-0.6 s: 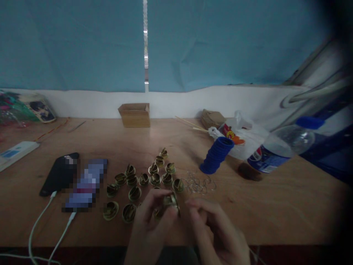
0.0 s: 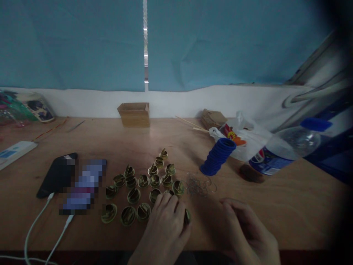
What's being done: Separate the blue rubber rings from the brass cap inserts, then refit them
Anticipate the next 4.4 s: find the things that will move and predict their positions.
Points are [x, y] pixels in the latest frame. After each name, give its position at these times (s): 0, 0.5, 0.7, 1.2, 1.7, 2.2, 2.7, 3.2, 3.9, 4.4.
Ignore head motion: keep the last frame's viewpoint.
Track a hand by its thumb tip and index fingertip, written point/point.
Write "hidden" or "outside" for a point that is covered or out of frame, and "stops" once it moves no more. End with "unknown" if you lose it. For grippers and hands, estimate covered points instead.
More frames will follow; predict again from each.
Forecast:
brass cap insert: [186, 216] [180, 207] [180, 207] [180, 207] [178, 204] [173, 196] stops
left hand: [186, 220]/[187, 214] [168, 210]/[174, 197] [132, 217]/[129, 201] [113, 219]/[104, 192] [122, 212]/[119, 171] [130, 198]/[127, 162] [132, 200]/[129, 160] [132, 199]/[127, 162] [146, 210]/[128, 174] [146, 209]/[130, 174]
right hand: [225, 207]/[220, 204] [221, 207]/[218, 203] [205, 207]/[205, 199] [190, 217]/[186, 189] [177, 211]/[171, 176] [172, 202]/[169, 174] [170, 206]/[171, 168] [174, 207]/[176, 174] [167, 205]/[173, 173] [169, 202]/[174, 172]

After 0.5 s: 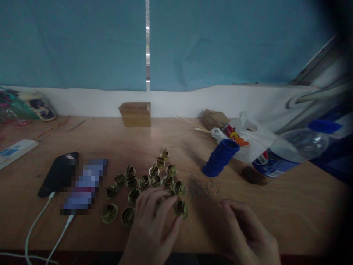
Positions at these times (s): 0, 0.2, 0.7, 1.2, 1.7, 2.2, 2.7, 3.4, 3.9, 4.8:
brass cap insert: [181, 209] [181, 209] [181, 209] [179, 206] [174, 197] stops
cluster of brass cap inserts: [145, 185] [145, 185] [145, 185] [148, 189] [151, 184] stops
left hand: [170, 212]/[176, 199] [133, 219]/[131, 202] [113, 220]/[105, 192] [123, 212]/[120, 171] [131, 199]/[128, 163] [133, 200]/[130, 160] [133, 200]/[128, 162] [147, 211]/[129, 174] [147, 210]/[131, 175] [141, 213]/[124, 178]
right hand: [224, 210]/[220, 206] [207, 210]/[207, 201] [192, 220]/[188, 191] [179, 213]/[172, 177] [173, 204]/[171, 175] [171, 208]/[173, 169] [175, 209]/[177, 175] [168, 207]/[175, 174] [170, 204]/[176, 173] [179, 202]/[178, 174]

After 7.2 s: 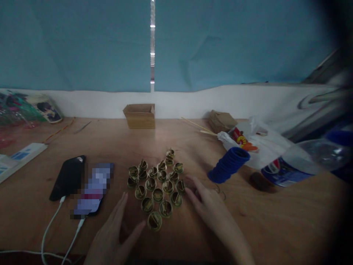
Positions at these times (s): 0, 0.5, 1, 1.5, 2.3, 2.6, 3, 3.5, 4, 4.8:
left hand: [137, 218]/[124, 194] [119, 188]/[124, 175] [126, 173]/[134, 169] [126, 171]/[131, 171] [123, 172]/[131, 167] [123, 173]/[130, 167] [122, 172]/[127, 164] [121, 172]/[124, 163] [122, 203]/[124, 199] [125, 201]/[125, 199]
right hand: [189, 187]/[184, 178] [186, 188]/[178, 179] [186, 188]/[179, 180] [188, 186]/[181, 179] [188, 187]/[184, 183] [188, 187]/[185, 186] [190, 188]/[185, 188] [197, 186]/[188, 180] [236, 201]/[226, 196] [262, 146]/[238, 142]

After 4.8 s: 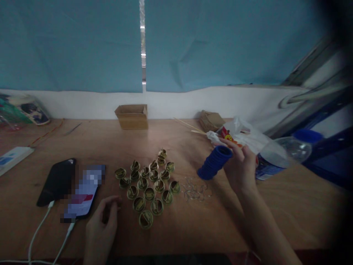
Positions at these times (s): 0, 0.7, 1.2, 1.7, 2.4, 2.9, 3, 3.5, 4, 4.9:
stack of blue rubber rings: [214, 163] [213, 163] [214, 163] [212, 164] [201, 177] [188, 178] [188, 177] [188, 178] [192, 180] [190, 182]
left hand: [117, 201]/[117, 199] [117, 201]/[117, 199] [117, 202]/[117, 199] [117, 202]/[117, 199] [117, 202]/[117, 199] [135, 215]/[134, 204] [166, 228]/[162, 207] [165, 219]/[165, 199] [177, 205]/[170, 189] [148, 178]/[152, 173]
right hand: [242, 144]/[222, 140] [226, 148]/[221, 139] [220, 149]/[212, 148] [217, 150]/[210, 150] [206, 161]/[206, 163] [198, 171]/[194, 168] [198, 172]/[194, 167] [197, 173]/[195, 167] [197, 178]/[190, 163] unknown

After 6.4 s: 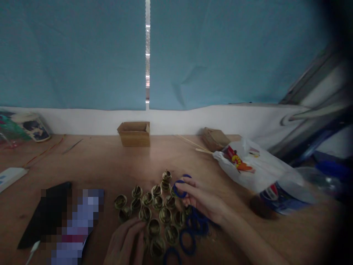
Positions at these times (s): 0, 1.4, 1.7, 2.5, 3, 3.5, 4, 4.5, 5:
brass cap insert: hidden [158, 250] [156, 251] outside outside outside outside outside outside
left hand: [139, 234]/[143, 225] [159, 254]/[156, 239] [155, 251]/[156, 244] outside/[152, 242] outside/[146, 247] outside/[152, 259] outside/[146, 264] outside/[156, 253] outside/[168, 259]
right hand: [175, 183]/[176, 187] [201, 222]/[198, 219] [200, 237]/[200, 232] outside/[164, 255] outside/[176, 248] outside/[179, 264] outside outside/[181, 249] outside/[184, 257]

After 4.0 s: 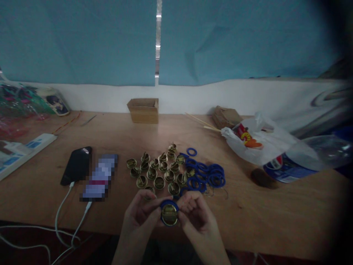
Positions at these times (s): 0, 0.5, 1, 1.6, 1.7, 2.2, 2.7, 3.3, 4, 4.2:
blue rubber ring: [169, 210] [171, 204] [174, 206] [151, 200] [153, 201] [157, 202] [156, 202] [155, 202] [167, 215] [167, 215]
brass cap insert: [170, 215] [171, 204] [173, 203] [151, 199] [152, 200] [156, 202] [156, 201] [154, 202] hidden hidden
thin wire retaining ring: hidden hidden hidden hidden hidden hidden [208, 193] [216, 198] [181, 209] [181, 210]
left hand: [163, 204]/[154, 198] [170, 210]/[162, 194] [165, 205]/[171, 198] [158, 205]/[149, 191] [160, 207]/[152, 192] [163, 209]/[156, 196] [162, 207]/[156, 196] [160, 207]/[154, 196] [178, 213]/[182, 225] [176, 210]/[180, 220]
right hand: [179, 207]/[182, 207] [180, 204]/[182, 193] [186, 209]/[184, 195] [211, 195]/[212, 194] [209, 195]/[211, 194] [208, 192]/[208, 198] [206, 192]/[206, 198] [219, 192]/[218, 198] [185, 203]/[181, 207] [185, 207]/[181, 208]

